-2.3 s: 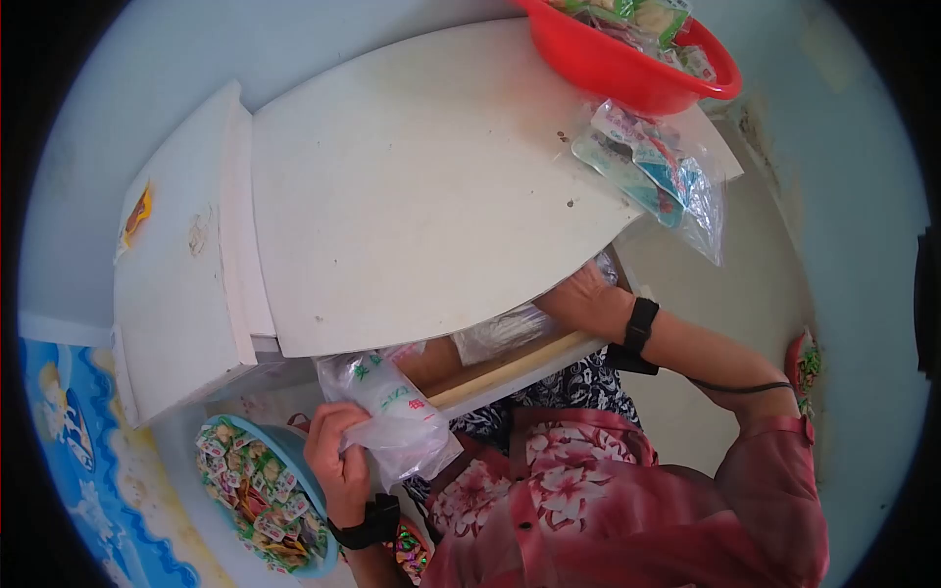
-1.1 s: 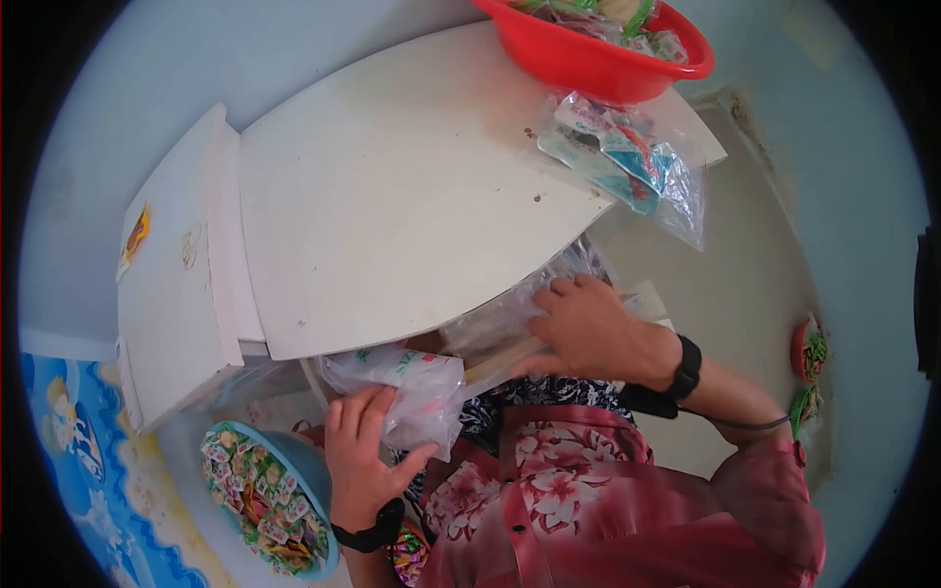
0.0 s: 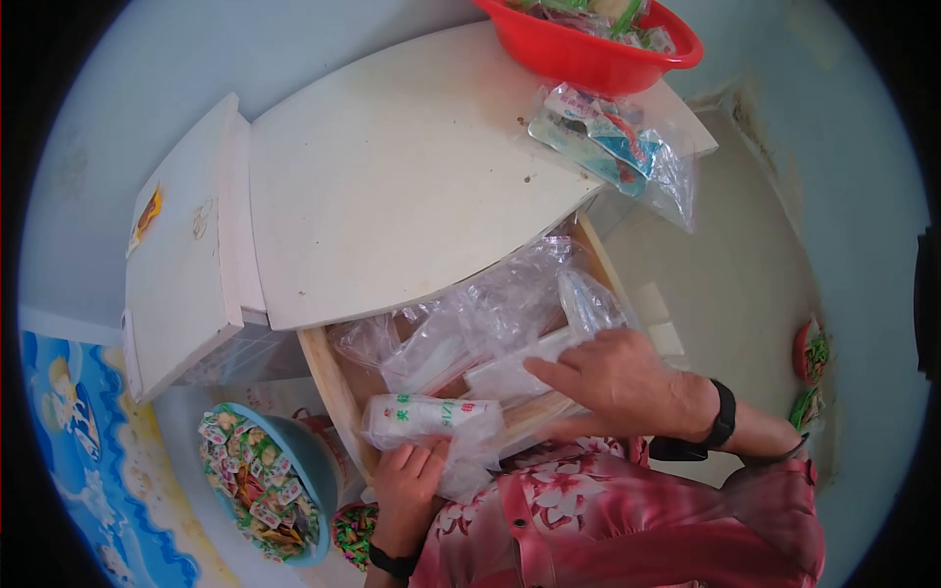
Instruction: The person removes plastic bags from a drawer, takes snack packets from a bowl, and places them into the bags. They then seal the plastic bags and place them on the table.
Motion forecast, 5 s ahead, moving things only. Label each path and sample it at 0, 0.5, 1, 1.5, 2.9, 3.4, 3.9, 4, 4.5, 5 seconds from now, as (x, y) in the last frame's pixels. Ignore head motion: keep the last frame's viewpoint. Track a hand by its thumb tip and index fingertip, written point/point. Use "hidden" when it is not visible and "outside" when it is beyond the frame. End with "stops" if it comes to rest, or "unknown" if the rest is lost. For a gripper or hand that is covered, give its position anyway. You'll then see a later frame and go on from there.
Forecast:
wooden drawer: (473, 367) (462, 367) (453, 375) (455, 376) (457, 369) (459, 344) (444, 317) (449, 314) (442, 316) (442, 316)
roll of printed plastic bags: (432, 420) (431, 420) (431, 419) (437, 418) (400, 410) (395, 355) (398, 340) stops
clear zip bag with red strip: (470, 316) (425, 344) (416, 363) (414, 360) (439, 391) (508, 327) (558, 244) (561, 219) (465, 169) (417, 201)
small crumpled clear plastic bag: (368, 341) (368, 341) (343, 353) (332, 422) hidden hidden hidden hidden hidden hidden
bunch of clear plastic bags: (576, 301) (576, 301) (576, 301) (576, 301) (534, 314) (566, 272) (558, 273) (557, 273) (549, 275) (549, 275)
left hand: (438, 470)/(444, 443) (439, 476)/(442, 445) (435, 475)/(439, 446) (440, 479)/(441, 446) (430, 470)/(425, 448) (395, 424)/(405, 376) (375, 370)/(376, 316) (375, 373)/(372, 322) (325, 371)/(286, 317) (349, 263)/(345, 223)
right hand: (555, 421)/(557, 369) (453, 339)/(445, 262) (360, 351)/(347, 313) (460, 375)/(437, 370) (484, 454)/(453, 443) (534, 357)/(517, 341) (571, 267)/(550, 260) (581, 248)/(556, 246) (488, 178)/(463, 173) (443, 199)/(415, 165)

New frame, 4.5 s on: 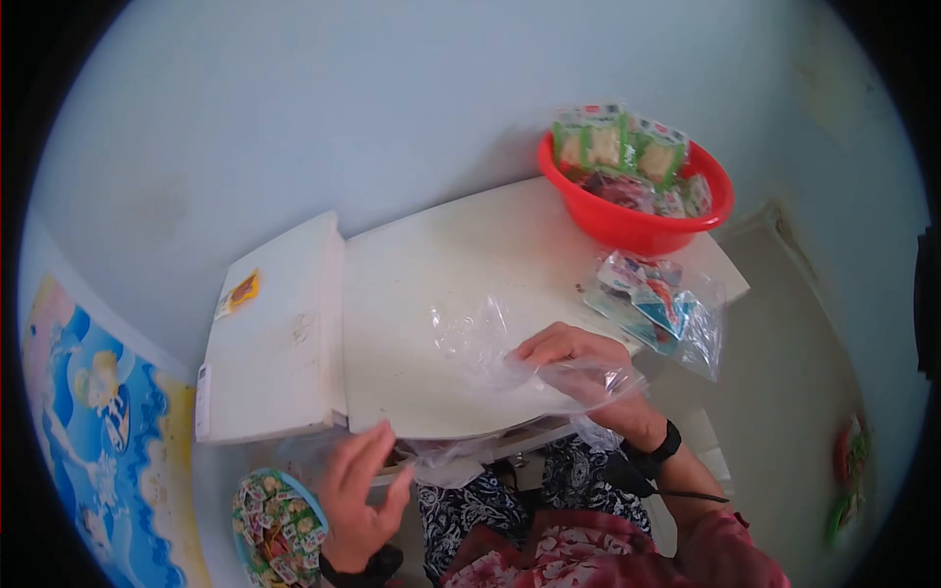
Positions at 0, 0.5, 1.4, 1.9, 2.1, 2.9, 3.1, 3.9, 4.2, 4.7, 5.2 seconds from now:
clear zip bag with red strip: (529, 357) (493, 364) (458, 371) (477, 347) (467, 353) (472, 360) (472, 354) (462, 364) stops
left hand: (406, 477)/(388, 436) (435, 403)/(437, 375) (373, 370)/(371, 383) (396, 362)/(372, 333) (394, 363)/(362, 331) (411, 377)/(392, 336) (406, 376)/(391, 335) (347, 497)/(338, 481) (319, 555)/(312, 552) (305, 533)/(303, 536) (313, 532)/(305, 516)
right hand: (544, 369)/(528, 362) (512, 372)/(494, 341) (532, 332)/(540, 341) (549, 325)/(553, 333) (548, 321)/(549, 331) (508, 396)/(489, 369) (523, 356)/(507, 325) (506, 504)/(483, 507) (496, 518)/(480, 514) (481, 529)/(464, 528) (431, 554)/(407, 526)

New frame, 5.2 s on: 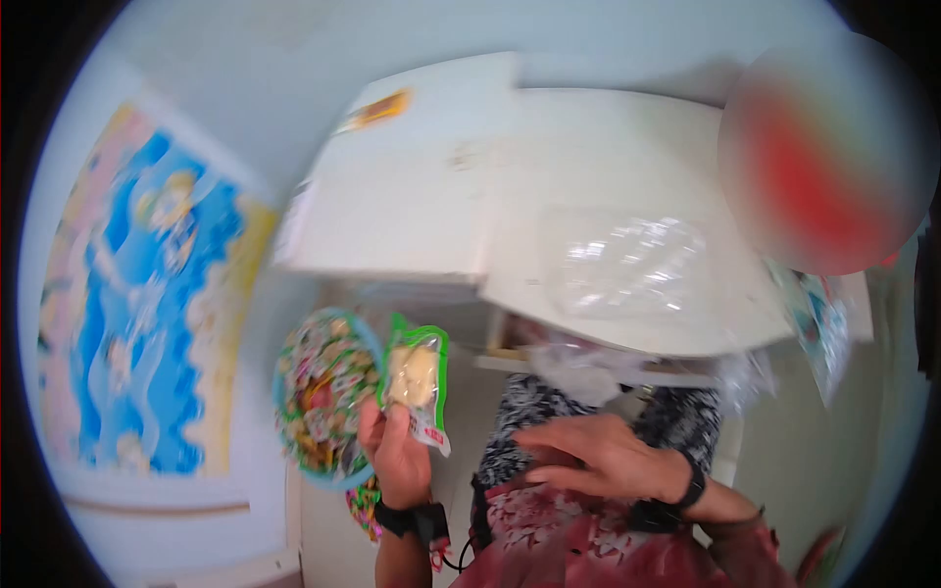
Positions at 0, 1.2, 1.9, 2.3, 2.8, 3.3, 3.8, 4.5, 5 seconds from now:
clear zip bag with red strip: (635, 268) (648, 259) (676, 263) (678, 262) (697, 281) (672, 317) (670, 282) (713, 283) (739, 301)
green-edged snack packet: (416, 382) (792, 366) (787, 333) (796, 330) (773, 338) (685, 318) (694, 295) (694, 291) (737, 269)
left hand: (394, 411)/(389, 388) (737, 308)/(728, 305) (731, 332)/(730, 330) (730, 329)/(729, 330) (747, 342)/(745, 340) (770, 367)/(777, 362) (738, 382)/(744, 334) (768, 356)/(777, 349) (708, 357)/(706, 329)
right hand: (539, 478)/(524, 437) (796, 390)/(798, 377) (813, 349)/(806, 331) (819, 347)/(814, 327) (801, 349)/(794, 340) (730, 363)/(721, 364) (730, 340)/(714, 320) (728, 342)/(725, 331) (750, 320)/(739, 309)

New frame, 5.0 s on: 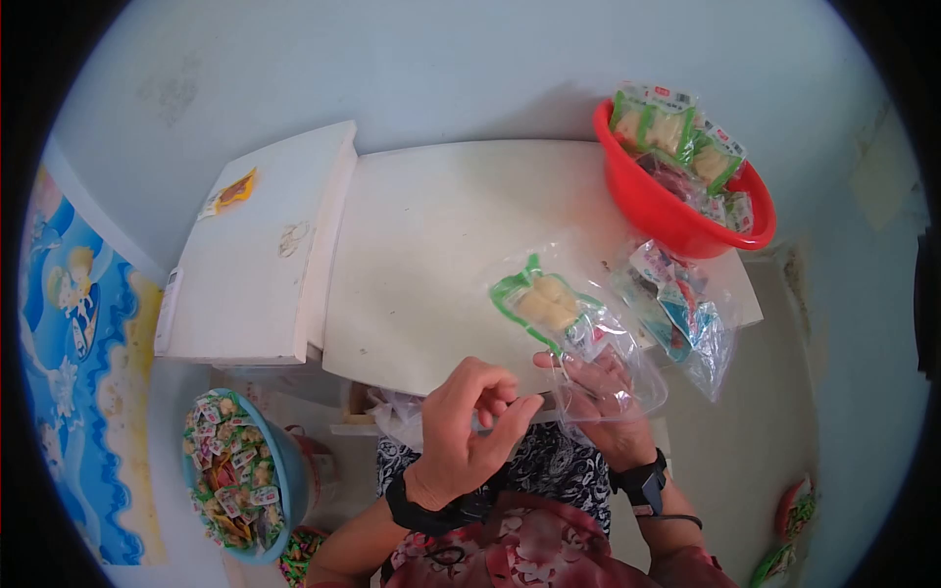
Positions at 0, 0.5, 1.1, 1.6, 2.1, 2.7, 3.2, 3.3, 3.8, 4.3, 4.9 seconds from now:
clear zip bag with red strip: (570, 335) (524, 340) (506, 338) (493, 358) (480, 350) (476, 331) stops
green-edged snack packet: (553, 307) (504, 337) (493, 337) (464, 361) (465, 359) (454, 352) (446, 348) stops
left hand: (525, 402)/(518, 376) (515, 402)/(516, 399) (511, 419)/(505, 422) (502, 443)/(487, 439) (435, 316)/(428, 280) (409, 265)/(404, 242) (334, 388)/(333, 356) (283, 407)/(286, 388) (237, 494)/(235, 491) (259, 491)/(245, 494) (241, 491)/(243, 489)
right hand: (572, 356)/(560, 346) (518, 369)/(511, 366) (531, 359)/(520, 360) (521, 379)/(526, 348) (512, 350)/(518, 328) (508, 337)/(508, 325) (580, 368)/(575, 357) (591, 383)/(588, 371) (513, 468)/(511, 462) (472, 483)/(459, 483) (427, 514)/(405, 501)

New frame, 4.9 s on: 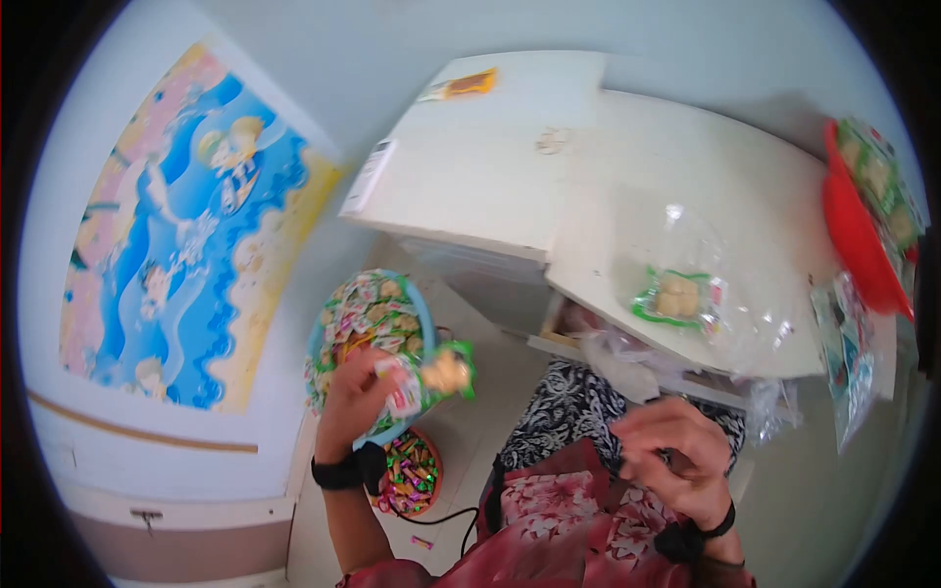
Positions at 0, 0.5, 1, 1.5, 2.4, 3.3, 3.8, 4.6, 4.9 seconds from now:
clear zip bag with red strip: (698, 287) (698, 287) (708, 284) (727, 291) (700, 280) (705, 274) (718, 263) (720, 281) (714, 273)
green-edged snack packet: (429, 376) (674, 477) (816, 375) (763, 290) (721, 271) (694, 249) (698, 233) stops
left hand: (399, 376)/(400, 373) (696, 468)/(703, 455) (775, 360)/(789, 322) (788, 349)/(804, 330) (695, 335)/(704, 314) (786, 299)/(795, 287) (763, 298)/(760, 273) (704, 286)/(720, 256) (716, 309)/(729, 277)
right hand: (630, 456)/(626, 435) (681, 476)/(691, 455) (835, 394)/(834, 391) (789, 324)/(788, 312) (749, 280)/(738, 284) (749, 293)/(743, 273) (730, 294)/(733, 269) (731, 326)/(720, 330) (741, 341)/(730, 343)

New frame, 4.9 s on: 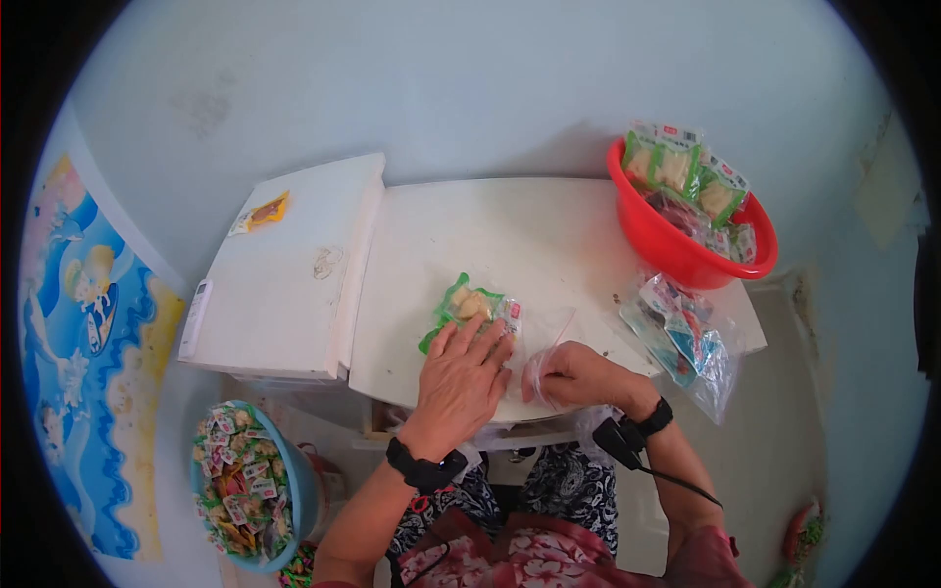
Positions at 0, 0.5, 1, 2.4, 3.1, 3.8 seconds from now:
green-edged snack packet: hidden hidden hidden (455, 462) (502, 477) (524, 488)
left hand: (504, 370)/(509, 337) (346, 449)/(342, 437) (268, 525)/(266, 532) (411, 461)/(439, 452) (450, 477)/(460, 475) (451, 480)/(465, 482)
right hand: (544, 386)/(535, 391) (588, 443)/(574, 455) (516, 504)/(495, 505) (472, 475)/(468, 449) (533, 447)/(519, 447) (565, 444)/(548, 458)

